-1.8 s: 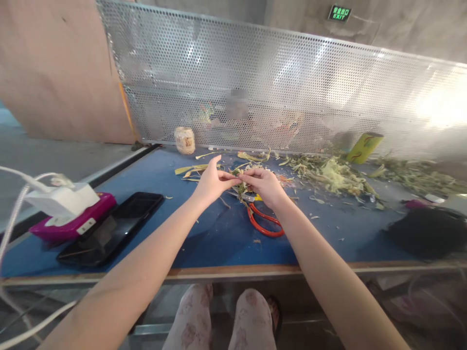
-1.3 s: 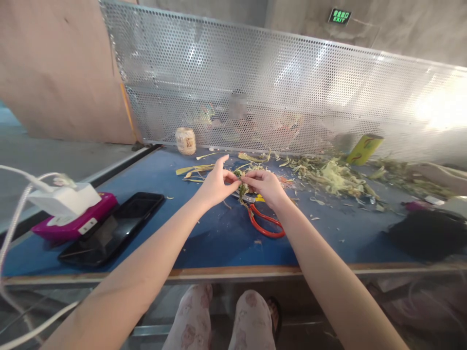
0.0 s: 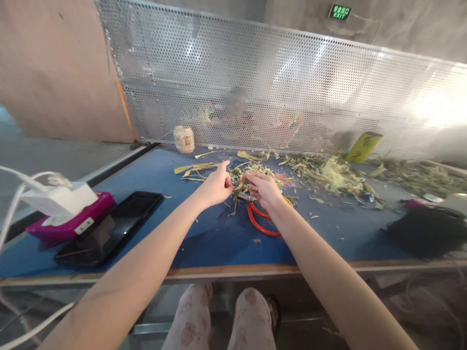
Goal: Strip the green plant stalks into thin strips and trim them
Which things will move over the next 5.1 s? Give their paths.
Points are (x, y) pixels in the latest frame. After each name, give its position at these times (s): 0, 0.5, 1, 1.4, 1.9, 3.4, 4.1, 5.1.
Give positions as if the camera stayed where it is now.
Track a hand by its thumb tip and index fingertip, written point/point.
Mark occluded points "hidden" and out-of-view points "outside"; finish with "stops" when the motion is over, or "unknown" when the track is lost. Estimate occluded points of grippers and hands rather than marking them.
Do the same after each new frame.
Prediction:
left hand: (232, 188)/(231, 161) (236, 182)/(222, 153) (238, 174)/(219, 147) (237, 173)/(217, 146) (238, 172)/(220, 156) (240, 168)/(223, 154) (236, 166)/(219, 156) (238, 176)/(226, 157)

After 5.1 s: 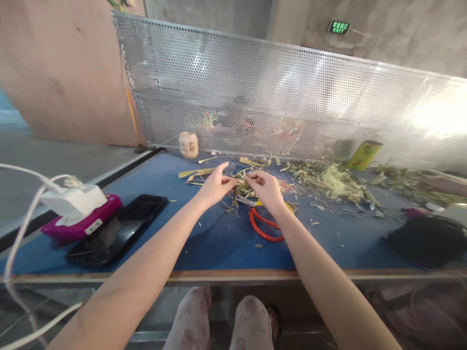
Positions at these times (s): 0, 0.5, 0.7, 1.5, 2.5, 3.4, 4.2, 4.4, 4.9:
left hand: (241, 181)/(230, 162) (240, 188)/(237, 161) (240, 193)/(239, 165) (249, 195)/(236, 160) (246, 184)/(234, 161) (241, 180)/(232, 161) (239, 183)/(251, 154) (237, 185)/(250, 158) (235, 183)/(236, 149)
right hand: (246, 178)/(248, 183) (246, 180)/(247, 183) (245, 181)/(246, 184) (249, 177)/(248, 178) (248, 176)/(249, 178) (242, 179)/(243, 179) (241, 182)/(238, 182) (239, 185)/(238, 185) (239, 186)/(238, 188)

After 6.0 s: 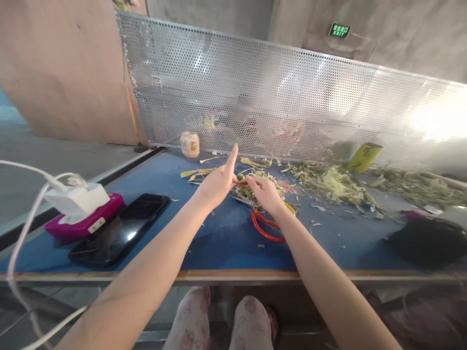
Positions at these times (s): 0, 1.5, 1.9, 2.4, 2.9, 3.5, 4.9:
left hand: (236, 181)/(235, 146) (239, 181)/(224, 147) (239, 182)/(226, 152) (240, 183)/(232, 153) (242, 181)/(231, 152) (240, 179)/(231, 156) (245, 189)/(231, 160)
right hand: (245, 180)/(241, 186) (246, 184)/(245, 179) (244, 184)/(246, 173) (243, 187)/(243, 177) (243, 188)/(244, 177) (246, 181)/(244, 186) (249, 187)/(246, 185)

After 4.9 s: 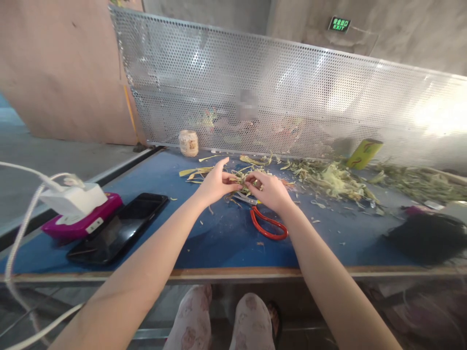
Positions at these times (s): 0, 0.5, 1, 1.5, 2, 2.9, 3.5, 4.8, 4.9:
left hand: (244, 187)/(230, 158) (242, 186)/(230, 153) (240, 181)/(231, 152) (240, 179)/(228, 151) (239, 179)/(228, 152) (240, 179)/(223, 151) (239, 176)/(233, 151) (242, 180)/(238, 164) (243, 181)/(240, 165)

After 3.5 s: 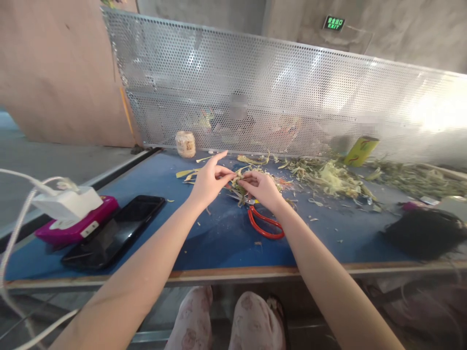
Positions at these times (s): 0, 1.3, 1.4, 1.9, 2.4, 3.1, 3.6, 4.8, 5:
green plant stalk with thin strips: (238, 182) (240, 185) (241, 186) (232, 184) (234, 192) (239, 195) stops
left hand: (235, 177)/(229, 152) (238, 180)/(234, 164) (239, 181)/(236, 166) (225, 175)/(221, 163) (230, 179)/(226, 165) (234, 187)/(238, 164) (233, 185)/(238, 155) (235, 188)/(236, 150) (233, 188)/(239, 153)
right hand: (238, 183)/(240, 183) (250, 189)/(244, 186) (250, 189)/(244, 187) (241, 184)/(236, 184) (237, 185)/(232, 190) (240, 190)/(236, 187) (242, 188)/(238, 188) (239, 187)/(240, 187) (240, 186)/(241, 185)

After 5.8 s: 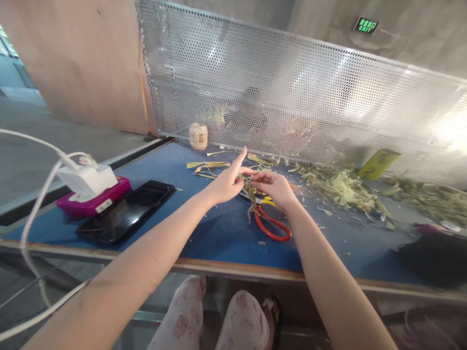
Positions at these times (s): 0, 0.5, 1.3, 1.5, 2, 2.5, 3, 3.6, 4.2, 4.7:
green plant stalk with thin strips: (250, 190) (253, 188) (254, 185) (254, 185) (251, 185) (248, 181) (248, 180) (242, 194) (241, 186) (241, 191)
left hand: (243, 180)/(249, 147) (245, 183)/(253, 160) (251, 178)/(243, 153) (251, 178)/(245, 154) (247, 180)/(247, 155) (240, 180)/(252, 165) (241, 175)/(247, 170) (242, 178)/(244, 164) (237, 184)/(248, 164) (235, 190)/(250, 171)
right hand: (250, 184)/(254, 182) (254, 186)/(254, 182) (262, 185)/(253, 174) (262, 184)/(252, 173) (255, 181)/(250, 176) (254, 183)/(250, 183) (255, 186)/(249, 185) (249, 195)/(243, 196) (246, 192)/(245, 194) (243, 197)/(242, 198)

